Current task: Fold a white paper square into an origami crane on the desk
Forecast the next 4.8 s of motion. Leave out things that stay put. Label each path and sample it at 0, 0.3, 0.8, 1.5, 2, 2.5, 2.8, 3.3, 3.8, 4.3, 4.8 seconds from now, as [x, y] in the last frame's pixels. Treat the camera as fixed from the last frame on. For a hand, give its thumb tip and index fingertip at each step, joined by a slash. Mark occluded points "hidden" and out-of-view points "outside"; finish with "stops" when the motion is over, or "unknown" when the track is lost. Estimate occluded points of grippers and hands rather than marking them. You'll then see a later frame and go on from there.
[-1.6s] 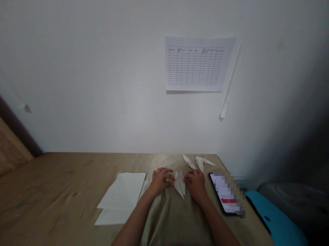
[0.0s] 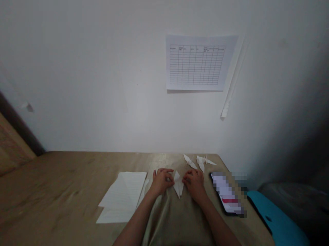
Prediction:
partly folded white origami paper: [178, 183] [178, 183] [178, 182] [178, 183] [178, 184] [177, 184] [177, 181] [176, 179] [176, 176] stops
left hand: [173, 185]/[174, 183] [173, 185]/[174, 183] [172, 185]/[171, 178] [172, 185]/[171, 178] [172, 185]/[172, 178] [172, 185]/[172, 183] [172, 183]/[172, 183] [172, 181]/[175, 175] [177, 184]/[181, 175] [178, 183]/[180, 173] [179, 181]/[177, 170]
right hand: [184, 180]/[183, 180] [184, 180]/[183, 180] [176, 186]/[180, 180] [177, 195]/[180, 179] [178, 203]/[179, 178] [181, 189]/[183, 180] [182, 185]/[182, 182] stops

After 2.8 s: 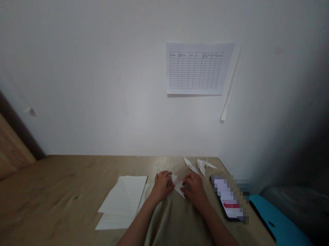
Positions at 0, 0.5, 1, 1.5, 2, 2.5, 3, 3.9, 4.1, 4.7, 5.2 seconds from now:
partly folded white origami paper: [178, 185] [177, 182] [176, 180] [176, 179] stops
left hand: [173, 187]/[173, 187] [172, 185]/[176, 179] [178, 188]/[181, 179] [179, 187]/[180, 177] [179, 185]/[177, 174] [176, 180]/[172, 170] [174, 178]/[170, 167] [179, 185]/[181, 176] [179, 183]/[180, 175] [178, 181]/[177, 173] [177, 179]/[176, 171]

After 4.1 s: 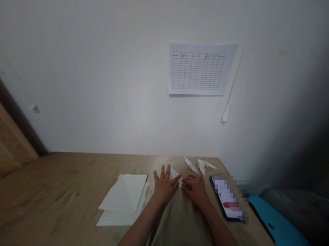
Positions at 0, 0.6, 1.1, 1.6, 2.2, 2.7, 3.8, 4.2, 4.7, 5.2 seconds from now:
partly folded white origami paper: [176, 177] [176, 177] [176, 177] [176, 177] [176, 177] [176, 176] [176, 177] [176, 177] [173, 178] [176, 187]
left hand: [179, 183]/[180, 175] [178, 180]/[178, 172] [177, 179]/[176, 171] [176, 178]/[174, 169] [170, 172]/[169, 165] [175, 180]/[178, 171] [171, 173]/[167, 164] [172, 179]/[172, 172] [170, 178]/[171, 173] [174, 182]/[175, 174]

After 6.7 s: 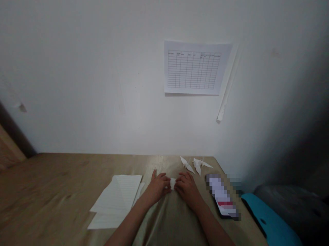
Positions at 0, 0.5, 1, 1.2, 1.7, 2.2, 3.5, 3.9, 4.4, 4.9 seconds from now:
left hand: [170, 191]/[171, 191] [170, 188]/[171, 188] [169, 187]/[170, 188] [169, 186]/[170, 187] [170, 187]/[169, 186] [170, 186]/[171, 185] [163, 190]/[170, 182] [169, 187]/[171, 182] [168, 188]/[171, 180] [163, 189]/[171, 182]

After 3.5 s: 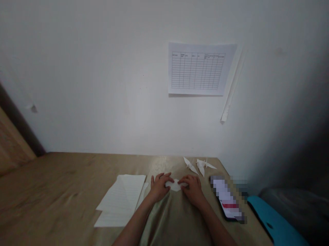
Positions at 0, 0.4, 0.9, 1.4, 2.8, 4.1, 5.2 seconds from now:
left hand: [167, 191]/[173, 182] [172, 188]/[174, 182] [172, 188]/[174, 180] [167, 189]/[174, 182] [172, 185]/[175, 181] [171, 187]/[175, 183] [173, 183]/[173, 184]

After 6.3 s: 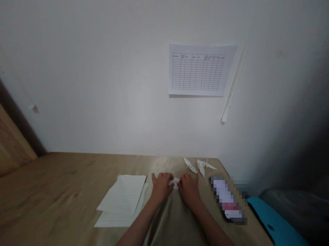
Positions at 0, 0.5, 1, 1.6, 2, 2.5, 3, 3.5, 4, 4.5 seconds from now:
left hand: [172, 184]/[174, 181] [175, 184]/[174, 183] [171, 186]/[173, 182] [166, 188]/[173, 182] [166, 188]/[173, 182] [174, 185]/[174, 183] [169, 185]/[173, 182] [167, 187]/[172, 180] [171, 186]/[172, 180] [171, 187]/[172, 179]
right hand: [180, 182]/[179, 182] [179, 183]/[179, 183] [180, 183]/[177, 180] [185, 185]/[177, 180] [187, 187]/[177, 180] [178, 184]/[177, 180] [183, 186]/[177, 179] stops

